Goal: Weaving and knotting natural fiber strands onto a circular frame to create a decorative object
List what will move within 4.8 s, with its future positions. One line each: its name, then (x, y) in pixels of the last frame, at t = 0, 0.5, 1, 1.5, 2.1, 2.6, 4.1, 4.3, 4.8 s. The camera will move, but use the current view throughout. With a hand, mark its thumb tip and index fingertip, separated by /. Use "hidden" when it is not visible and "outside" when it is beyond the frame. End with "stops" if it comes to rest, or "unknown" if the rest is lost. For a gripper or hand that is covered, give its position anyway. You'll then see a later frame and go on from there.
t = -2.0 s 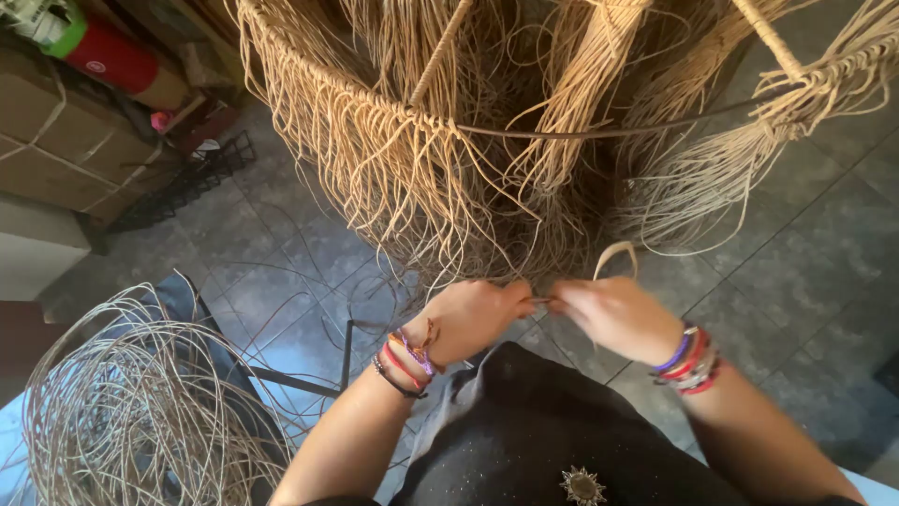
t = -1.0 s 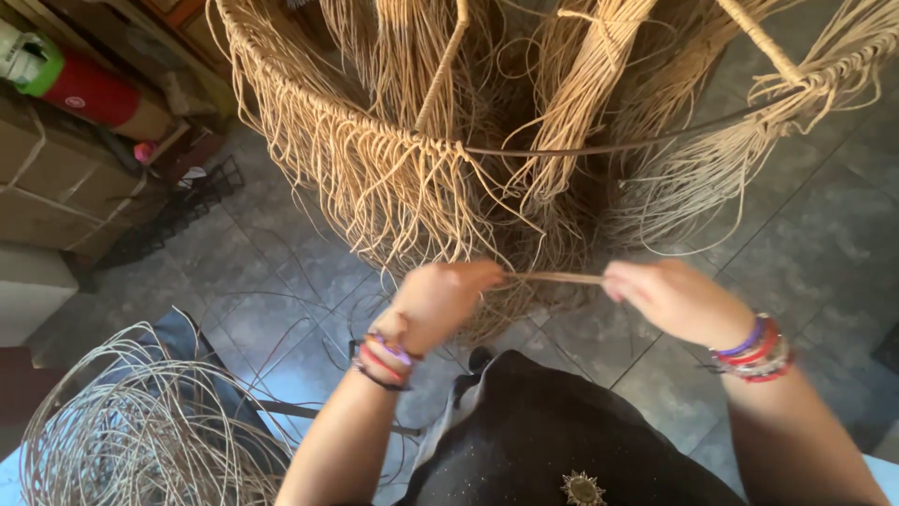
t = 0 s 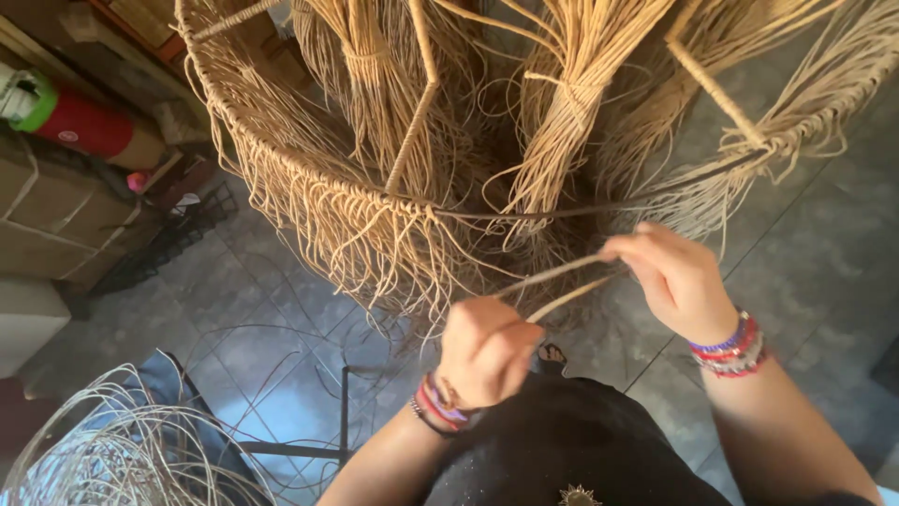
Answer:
tan fiber strand: (569, 278) (566, 216) (586, 229) (586, 229) (580, 250) (575, 251) (542, 249) stops
left hand: (524, 344)/(534, 331) (557, 237)/(543, 231) (602, 255)/(591, 259) (587, 271)/(584, 262) (548, 280)/(562, 277) (597, 335)/(573, 326) (568, 303)/(544, 321) (574, 269)/(569, 279) (553, 330)/(541, 323)
right hand: (627, 250)/(606, 251) (581, 222)/(573, 183) (592, 275)/(590, 269) (591, 257)/(586, 252) (599, 247)/(600, 235) (596, 251)/(587, 245) (561, 253)/(551, 247) (563, 248)/(551, 241) (563, 246)/(559, 240)

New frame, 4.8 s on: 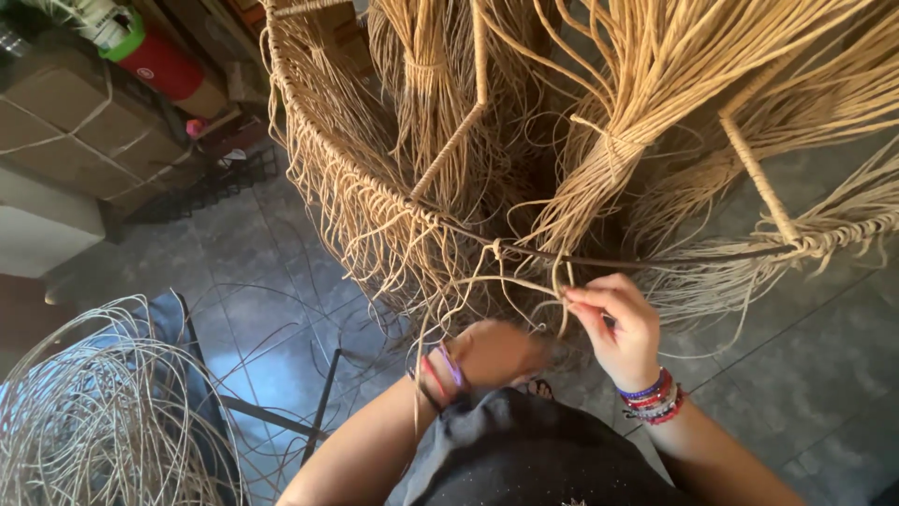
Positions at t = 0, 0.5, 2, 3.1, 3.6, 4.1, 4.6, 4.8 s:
tan fiber strand: (553, 292) (550, 307) (545, 282) (532, 273) (504, 260) (499, 258) (515, 265) (489, 243)
left hand: (540, 376)/(531, 365) (528, 314)/(526, 294) (494, 161)/(489, 205) (488, 288)/(489, 336) (450, 285)/(457, 317) (431, 276)/(445, 304) (526, 325)/(536, 325) (502, 293)/(482, 300)
right hand: (568, 299)/(565, 291) (568, 318)/(563, 311) (558, 322)/(546, 327) (548, 271)/(568, 273) (537, 267)/(543, 258) (534, 268)/(542, 259) (541, 264)/(553, 261) (513, 259)/(531, 257)

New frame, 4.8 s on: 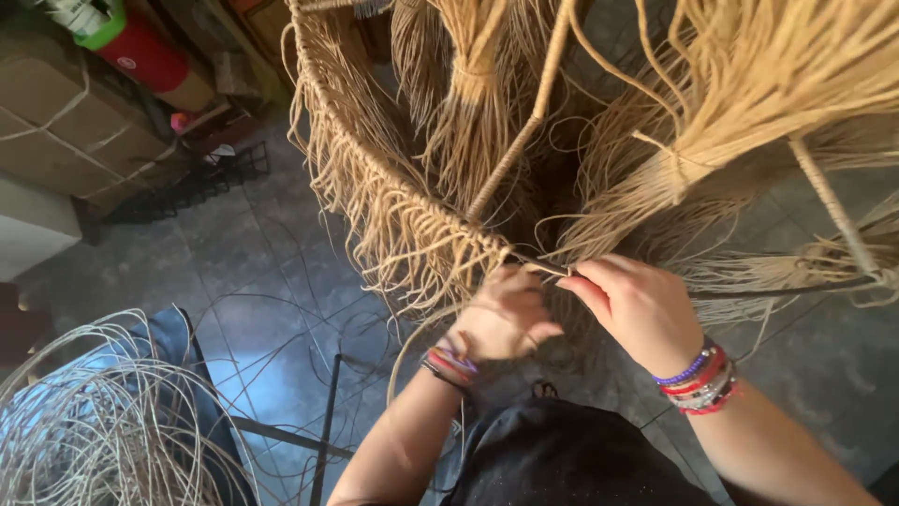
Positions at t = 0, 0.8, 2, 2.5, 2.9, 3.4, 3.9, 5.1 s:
tan fiber strand: (541, 268) (500, 274) hidden hidden hidden hidden hidden hidden
circular frame with fiber fringe: (632, 155) (610, 155) (323, 359) stops
left hand: (560, 324)/(532, 328) (493, 330)/(498, 320) (318, 484)/(324, 481) outside outside outside outside outside
right hand: (568, 287)/(585, 284) (523, 265)/(569, 289) (364, 480)/(336, 478) outside outside outside outside outside

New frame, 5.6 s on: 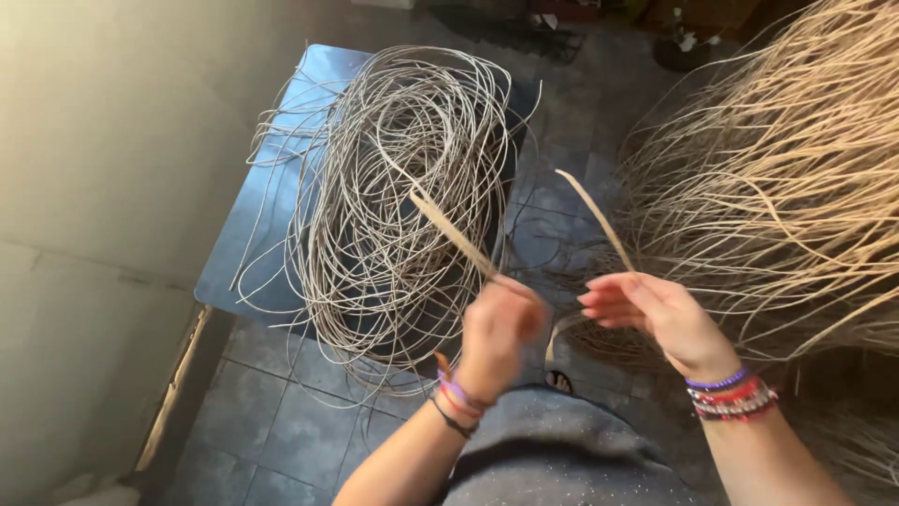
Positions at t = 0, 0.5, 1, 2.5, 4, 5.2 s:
tan fiber strand: (555, 320) (611, 303) (621, 284) (596, 299) (718, 396) outside
left hand: (521, 291)/(541, 330) (516, 251)/(521, 269) (513, 240)/(526, 234) (482, 246)/(514, 262) (731, 423)/(666, 409) (819, 464)/(834, 434)
right hand: (623, 278)/(591, 284) (658, 311)/(633, 334) (653, 300)/(635, 326) (639, 308)/(609, 326) (730, 418)/(713, 418) outside

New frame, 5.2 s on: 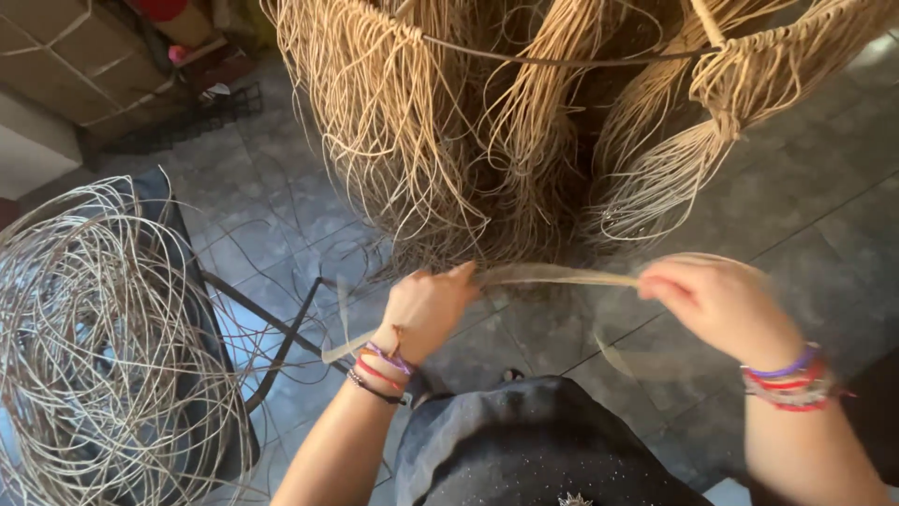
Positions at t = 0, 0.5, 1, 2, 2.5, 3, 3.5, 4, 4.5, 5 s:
tan fiber strand: (562, 275) (545, 225) (511, 190) (520, 139) (540, 42) (562, 106) (585, 96) (565, 101) (568, 94) (559, 112)
left hand: (474, 294)/(471, 265) (471, 252)/(473, 251) (468, 201)/(461, 210) (429, 135)/(435, 141) (521, 140)/(524, 109) (539, 156)/(531, 165) (577, 75)/(578, 59) (557, 123)/(557, 113) (569, 108)/(570, 97) (556, 137)/(552, 143)
right hand: (653, 281)/(644, 295) (615, 226)/(612, 236) (562, 190)/(553, 193) (609, 148)/(609, 162) (571, 54)/(563, 43) (570, 142)/(559, 130) (582, 123)/(591, 112) (570, 132)/(569, 135) (579, 134)/(567, 133) (569, 132)/(574, 124)

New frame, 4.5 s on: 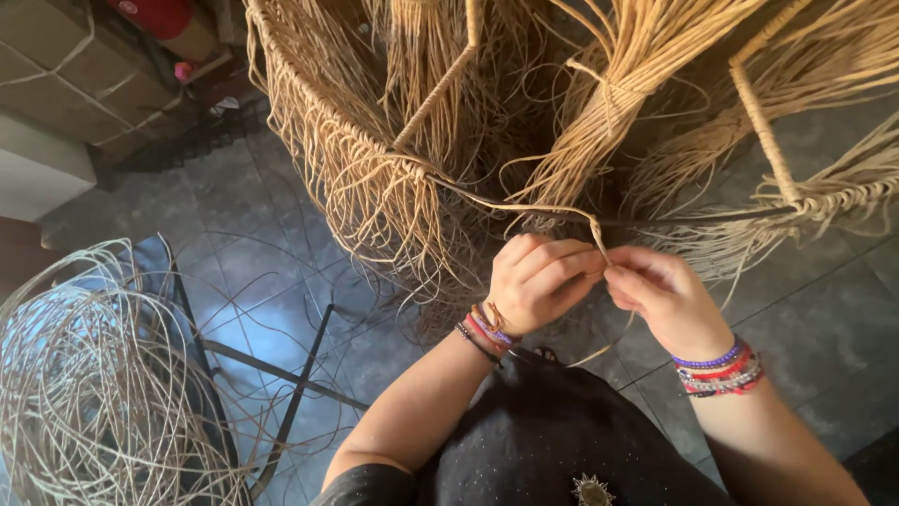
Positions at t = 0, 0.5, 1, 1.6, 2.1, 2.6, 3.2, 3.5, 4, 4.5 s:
tan fiber strand: (597, 236) (585, 247) (577, 260) (572, 261) (567, 262) (562, 261) (559, 257) (552, 257) (556, 259) (544, 250)
left hand: (597, 272)/(599, 258) (580, 288)/(575, 286) (578, 312)/(572, 324) (591, 285)/(584, 298) (564, 332)/(542, 348) (567, 281)/(570, 310) (561, 279)/(560, 305) (564, 279)/(554, 304) (491, 318)/(482, 328) (553, 274)/(548, 266)
right hand: (608, 273)/(594, 266) (596, 267)/(603, 259) (593, 268)/(589, 263) (591, 262)/(589, 262) (587, 261)/(589, 261) (577, 262)/(580, 262) (570, 262)/(575, 264) (565, 263)/(571, 265) (563, 264)/(569, 269) (553, 261)/(558, 266)

